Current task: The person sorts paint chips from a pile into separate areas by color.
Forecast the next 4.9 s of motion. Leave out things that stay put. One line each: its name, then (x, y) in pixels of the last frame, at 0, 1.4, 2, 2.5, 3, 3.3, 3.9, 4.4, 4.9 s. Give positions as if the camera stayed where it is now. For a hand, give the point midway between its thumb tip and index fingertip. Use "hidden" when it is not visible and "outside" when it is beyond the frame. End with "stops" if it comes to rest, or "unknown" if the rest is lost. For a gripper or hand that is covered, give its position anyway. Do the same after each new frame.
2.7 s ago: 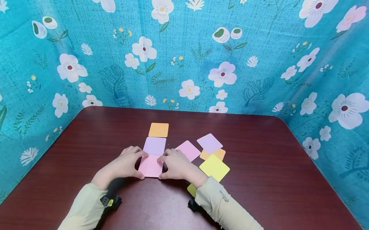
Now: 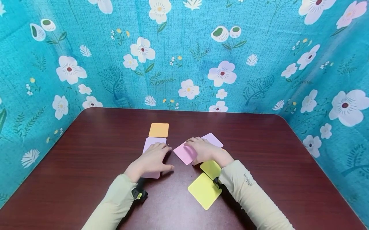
pink paint chip: (187, 152) (187, 155) (188, 156) (185, 154) (181, 155) (177, 155) (165, 159) (155, 164) (148, 167)
left hand: (175, 158) (185, 158) (184, 159) (182, 157) (178, 157) (174, 156) (163, 160) (153, 166) (145, 168)
right hand: (191, 154) (193, 155) (196, 155) (193, 153) (189, 154) (186, 156) (176, 163) (166, 168) (159, 172)

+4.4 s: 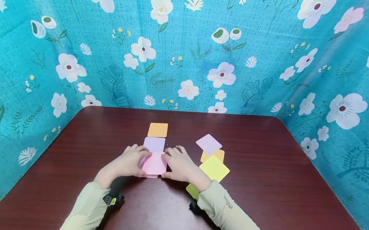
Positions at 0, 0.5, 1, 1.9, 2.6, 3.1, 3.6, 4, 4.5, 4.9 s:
pink paint chip: (155, 164) (147, 166) stops
yellow paint chip: (202, 191) (202, 191) (202, 191) (202, 191) (202, 191) (202, 191) (200, 187) (198, 185) (195, 182) (194, 181)
left hand: (152, 166) (145, 167) (144, 169) (155, 167) (180, 171) (193, 185) (195, 189) (194, 186) (191, 185) (190, 184)
right hand: (165, 168) (158, 172) (158, 172) (176, 163) (200, 162) (208, 177) (209, 183) (207, 183) (202, 181) (203, 183)

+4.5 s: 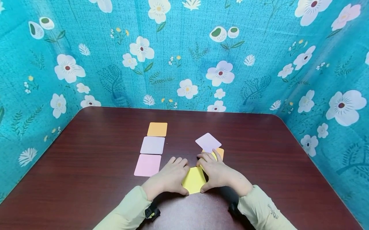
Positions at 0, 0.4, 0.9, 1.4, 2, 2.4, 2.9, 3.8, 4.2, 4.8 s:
yellow paint chip: (194, 180) (194, 180) (191, 181) (189, 176) (183, 155) (179, 147) (177, 135) (177, 129) stops
left hand: (191, 184) (190, 183) (188, 183) (186, 178) (180, 157) (177, 147) (175, 136) (174, 131) (174, 131) (180, 131)
right hand: (202, 179) (203, 181) (202, 183) (200, 176) (193, 156) (189, 146) (185, 135) (184, 131) (184, 132) (195, 131)

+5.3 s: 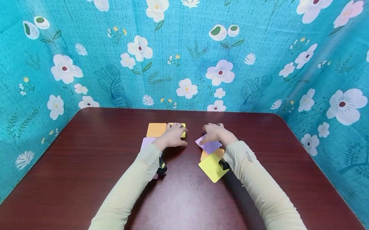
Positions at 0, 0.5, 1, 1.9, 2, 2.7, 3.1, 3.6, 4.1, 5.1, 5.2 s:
lavender paint chip: (208, 144) (207, 143) (206, 143) (204, 144) (204, 143) (201, 144) (200, 143) (195, 140) (185, 140) (164, 141) (162, 142)
left hand: (191, 138) (202, 141) (205, 141) (206, 143) (206, 143) (203, 145) (203, 144) (196, 141) (185, 141) (163, 141) (161, 142)
right hand: (204, 138) (212, 146) (213, 149) (211, 147) (212, 147) (210, 147) (209, 145) (205, 141) (194, 142) (174, 144) (171, 145)

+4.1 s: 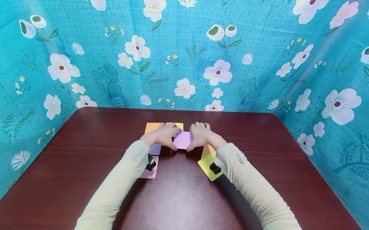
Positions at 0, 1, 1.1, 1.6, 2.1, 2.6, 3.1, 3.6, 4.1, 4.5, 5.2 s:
lavender paint chip: (183, 140) (162, 141) (160, 141) (151, 143) stops
left hand: (183, 141) (161, 141) (159, 142) (149, 146) (147, 148) (149, 145) (165, 144) (184, 149) (204, 160) (208, 167) (205, 166)
right hand: (192, 142) (171, 144) (169, 145) (161, 148) (158, 149) (166, 146) (182, 143) (196, 145) (209, 150) (214, 156) (215, 163)

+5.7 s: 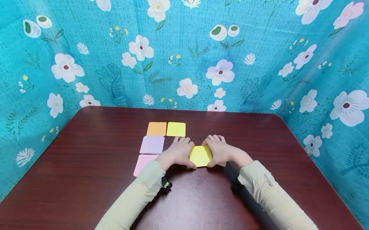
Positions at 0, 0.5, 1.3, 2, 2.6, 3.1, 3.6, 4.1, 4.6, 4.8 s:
yellow paint chip: (201, 156) (188, 146) (178, 133) (177, 128) stops
left hand: (197, 159) (185, 147) (177, 134) (174, 130) (174, 131) (182, 132) (195, 141) (206, 148) (213, 151) (213, 152)
right hand: (208, 157) (195, 147) (186, 135) (183, 131) (183, 131) (190, 131) (200, 135) (213, 145) (223, 155) (222, 155)

